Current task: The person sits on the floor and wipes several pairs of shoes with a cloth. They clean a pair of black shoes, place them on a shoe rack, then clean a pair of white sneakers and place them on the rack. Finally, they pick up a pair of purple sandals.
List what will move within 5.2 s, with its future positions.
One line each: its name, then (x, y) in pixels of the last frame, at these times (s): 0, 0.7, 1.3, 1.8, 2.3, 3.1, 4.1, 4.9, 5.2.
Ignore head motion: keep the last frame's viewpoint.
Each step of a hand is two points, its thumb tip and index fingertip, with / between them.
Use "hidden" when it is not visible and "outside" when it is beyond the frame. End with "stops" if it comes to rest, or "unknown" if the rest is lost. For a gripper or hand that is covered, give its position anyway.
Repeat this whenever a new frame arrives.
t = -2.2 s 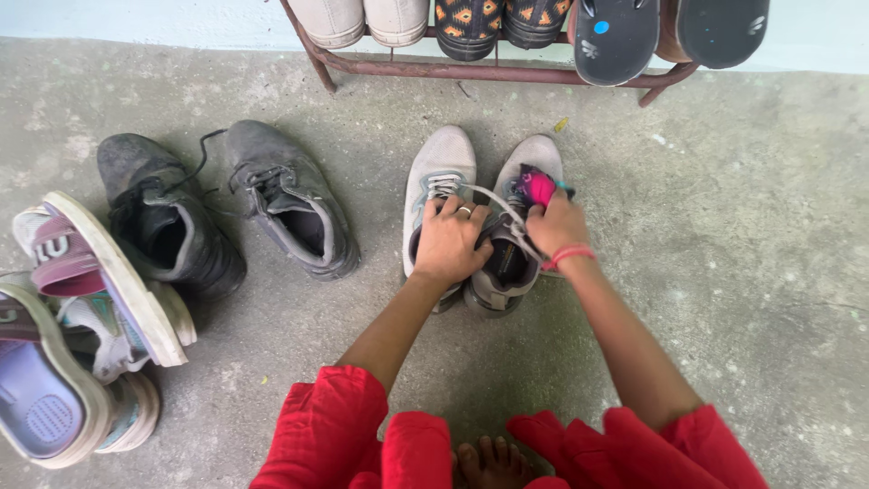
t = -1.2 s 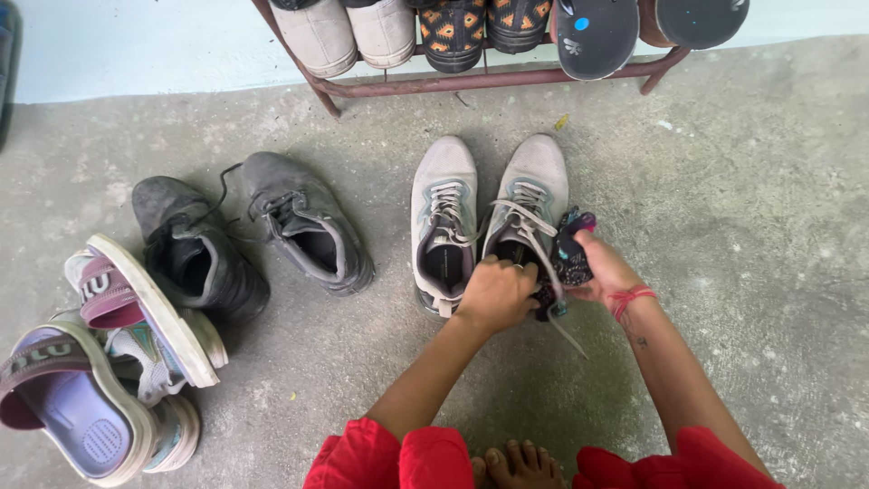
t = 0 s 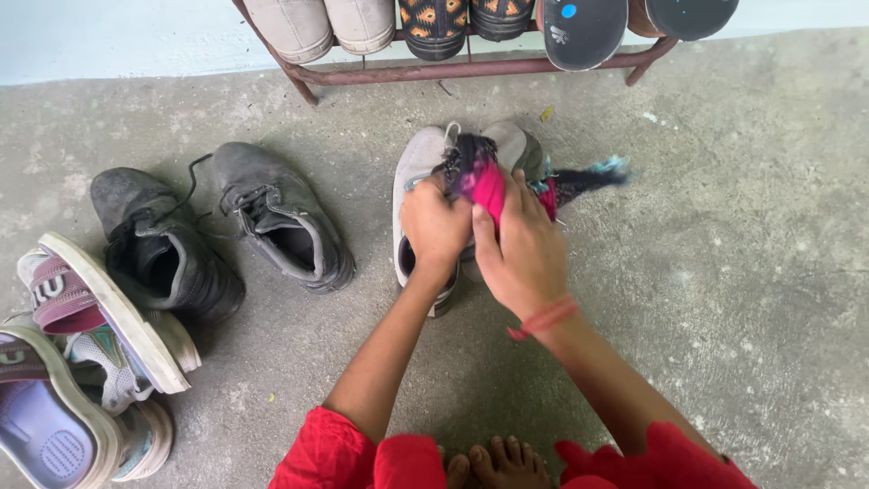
light grey lace-up sneaker: (415, 204) (415, 204) (415, 204) (415, 204) (415, 204) (415, 204) (415, 204) (437, 232) (460, 243)
light grey lace-up sneaker: (496, 183) (506, 208) (504, 131) (468, 108) (466, 130) (535, 222) (534, 223) (554, 233) (554, 233)
black, pink and teal cloth: (486, 179) (515, 129) (526, 132) (487, 127) (518, 178) (603, 171) (539, 169) (445, 216) (502, 175)
left hand: (469, 185)/(460, 188) (492, 154)/(502, 167) (445, 85)/(473, 98) (389, 90)/(431, 99) (398, 92)/(427, 115) (511, 290)/(517, 279) (530, 276)/(511, 258) (427, 246)/(433, 247) (461, 250)/(484, 220)
right hand: (477, 200)/(508, 173) (515, 169)/(545, 173) (504, 184)/(505, 147) (503, 149)/(476, 105) (528, 210)/(525, 184) (620, 190)/(619, 153) (569, 172)/(560, 151) (479, 235)/(475, 211) (524, 188)/(525, 161)

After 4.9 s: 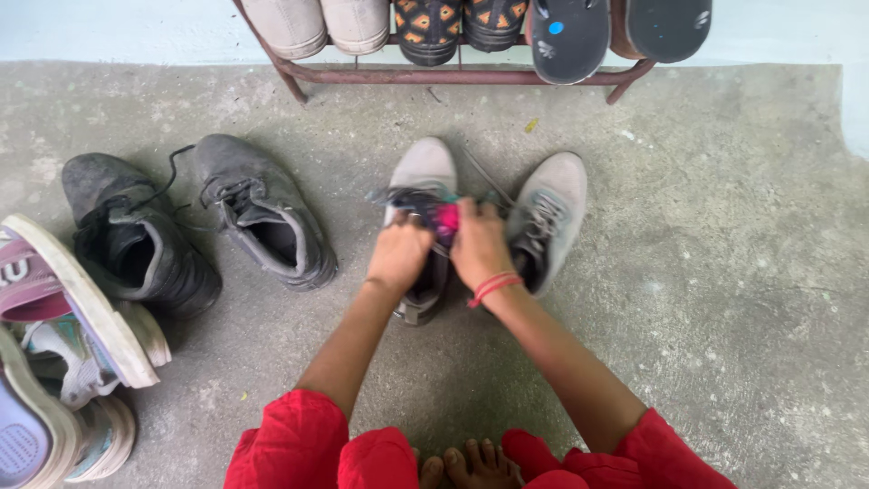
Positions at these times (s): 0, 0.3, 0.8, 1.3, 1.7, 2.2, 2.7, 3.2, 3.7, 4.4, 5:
light grey lace-up sneaker: (424, 228) (442, 236) (416, 242) (427, 245) (423, 243) (427, 248) (404, 244) (414, 241) (417, 246) (414, 244) (400, 228)
black, pink and teal cloth: (432, 215) (490, 176) (466, 178) (458, 189) (451, 189) (454, 175) (435, 183) (448, 184) (452, 178) (463, 181) (435, 216)
left hand: (413, 244)/(418, 246) (446, 249)/(470, 219) (440, 241)/(445, 210) (434, 241)/(439, 216) (433, 238)/(436, 212) (436, 241)/(437, 209) (430, 228)/(433, 183) (436, 229)/(432, 183) (439, 240)/(445, 216) (435, 238)/(442, 213) (398, 238)/(404, 213)
right hand: (464, 235)/(462, 211) (511, 191)/(513, 164) (476, 193)/(464, 153) (474, 209)/(462, 180) (476, 218)/(470, 184) (458, 197)/(432, 161) (453, 210)/(435, 192) (457, 223)/(443, 215) (474, 207)/(453, 186) (480, 214)/(486, 209) (443, 253)/(459, 247)

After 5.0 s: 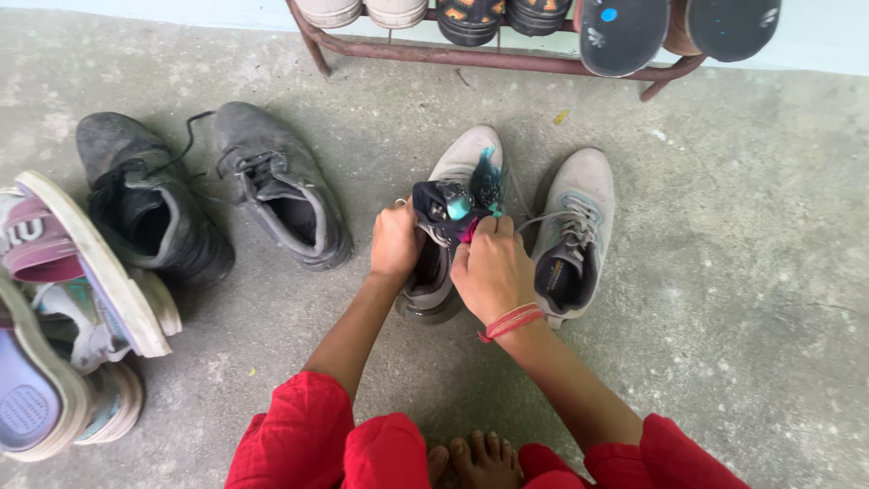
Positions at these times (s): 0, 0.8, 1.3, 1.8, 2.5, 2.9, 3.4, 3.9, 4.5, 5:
light grey lace-up sneaker: (451, 224) (428, 217) (441, 245) (429, 247) (427, 242) (423, 240) (457, 238) (452, 196) (440, 197) (421, 194)
black, pink and teal cloth: (459, 206) (420, 210) (444, 204) (429, 195) (414, 202) (420, 186) (474, 154) (497, 149) (480, 151) (452, 123)
left hand: (414, 226)/(423, 200) (403, 209)/(408, 181) (411, 222)/(420, 199) (400, 234)/(410, 217) (385, 241)/(386, 213) (381, 227)/(377, 242) (454, 147)/(439, 191) (447, 94)/(435, 135) (441, 96)/(425, 135) (426, 56)/(419, 107)
right hand: (466, 246)/(481, 240) (420, 261)/(426, 204) (467, 234)/(453, 185) (458, 216)/(452, 172) (442, 217)/(433, 183) (445, 203)/(447, 172) (473, 168)/(480, 179) (487, 156)/(478, 155) (482, 157)/(490, 187) (436, 162)/(459, 162)

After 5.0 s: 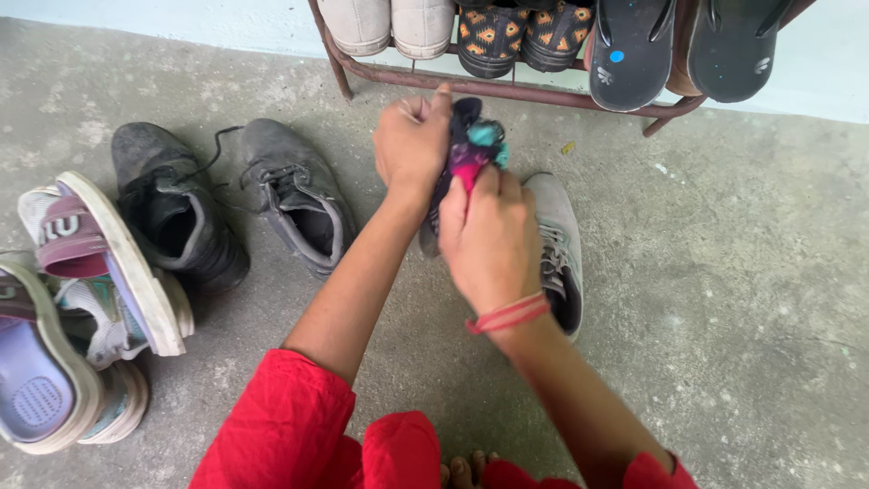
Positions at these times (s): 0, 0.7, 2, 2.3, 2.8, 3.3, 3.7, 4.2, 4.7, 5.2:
light grey lace-up sneaker: (437, 211) (439, 222) (472, 177) (478, 176) (468, 201) (436, 220) (439, 228) stops
black, pink and teal cloth: (471, 147) (474, 132) (467, 150) (458, 229) (488, 319) (501, 285) (434, 226) (447, 222) (429, 178) (413, 217)
left hand: (448, 87)/(440, 132) (458, 137)/(454, 161) (431, 111)/(448, 112) (444, 100)/(457, 121) (516, 220)/(505, 190) (470, 261)/(467, 252) (459, 325)/(472, 308) (467, 331)/(473, 319) (463, 326)/(466, 317) (464, 323)/(468, 317)
right hand: (455, 180)/(475, 182) (467, 171)/(493, 164) (445, 195)/(461, 164) (451, 260)/(439, 241) (506, 294)/(495, 289) (524, 266)/(515, 263) (450, 247)/(430, 239) (472, 251)/(435, 249) (450, 196)/(428, 172) (437, 224)/(415, 212)

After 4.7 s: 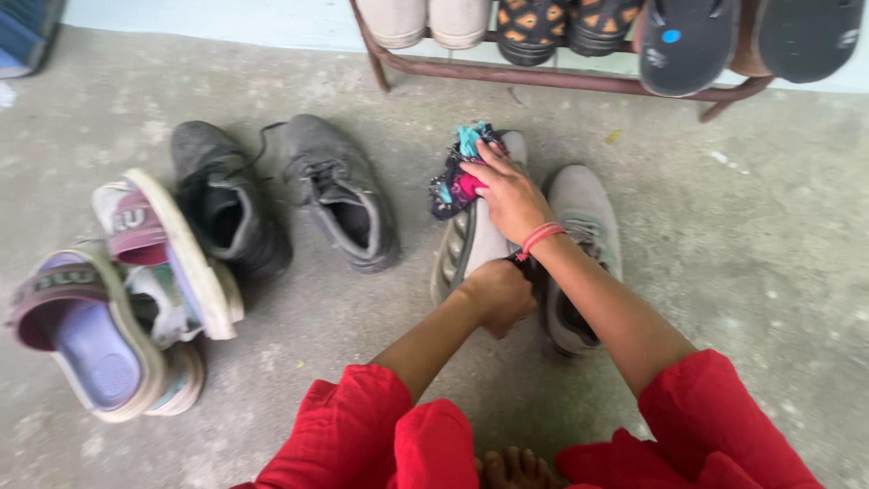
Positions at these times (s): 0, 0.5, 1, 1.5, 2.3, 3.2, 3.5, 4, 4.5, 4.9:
light grey lace-up sneaker: (478, 231) (479, 227) (474, 207) (474, 226) (474, 229) (471, 222) (459, 217) (456, 211) (480, 234) (490, 248)
black, pink and teal cloth: (463, 174) (448, 214) (425, 219) (444, 185) (478, 161) (491, 166) (479, 172) (477, 176) (529, 183) (486, 193)
left hand: (498, 325)/(502, 316) (499, 322)/(504, 315) (489, 321)/(493, 304) (499, 326)/(498, 310) (502, 325)/(502, 311) (509, 322)/(498, 307) (516, 312)/(492, 282) (472, 248)/(487, 216) (457, 239)/(488, 207) (469, 254)/(490, 213)
right hand: (485, 192)/(462, 167) (472, 221)/(449, 209) (451, 244)/(433, 234) (465, 198)/(448, 171) (479, 194)/(497, 160) (493, 200)/(510, 184) (488, 202)/(506, 187) (482, 201)/(501, 186) (526, 196)/(538, 198) (503, 214)/(498, 181)

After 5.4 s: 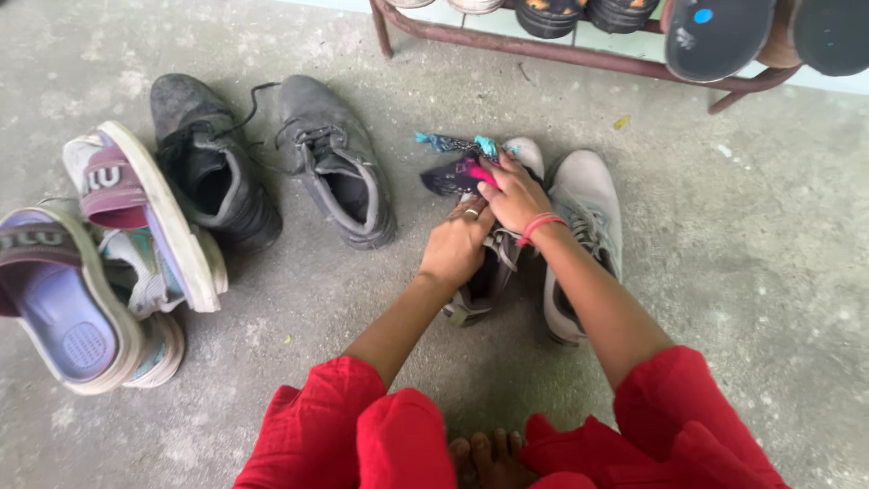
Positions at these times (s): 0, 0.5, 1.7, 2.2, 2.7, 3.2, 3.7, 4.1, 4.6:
black, pink and teal cloth: (462, 167) (489, 164) (489, 170) (479, 173) (478, 183) (480, 174) (466, 184) (468, 192) (494, 156)
left hand: (471, 243)/(487, 213) (469, 241)/(490, 205) (465, 241)/(485, 201) (466, 243)/(482, 203) (466, 241)/(473, 213) (465, 243)/(453, 168) (470, 243)/(460, 168) (468, 248)/(462, 176) (471, 248)/(485, 205)
right hand: (480, 189)/(483, 160) (501, 194)/(513, 180) (515, 185)/(514, 168) (507, 205)/(498, 191) (505, 207)/(498, 193) (495, 212)/(496, 197) (490, 217)/(478, 196) (493, 207)/(478, 199) (515, 194)/(506, 164)

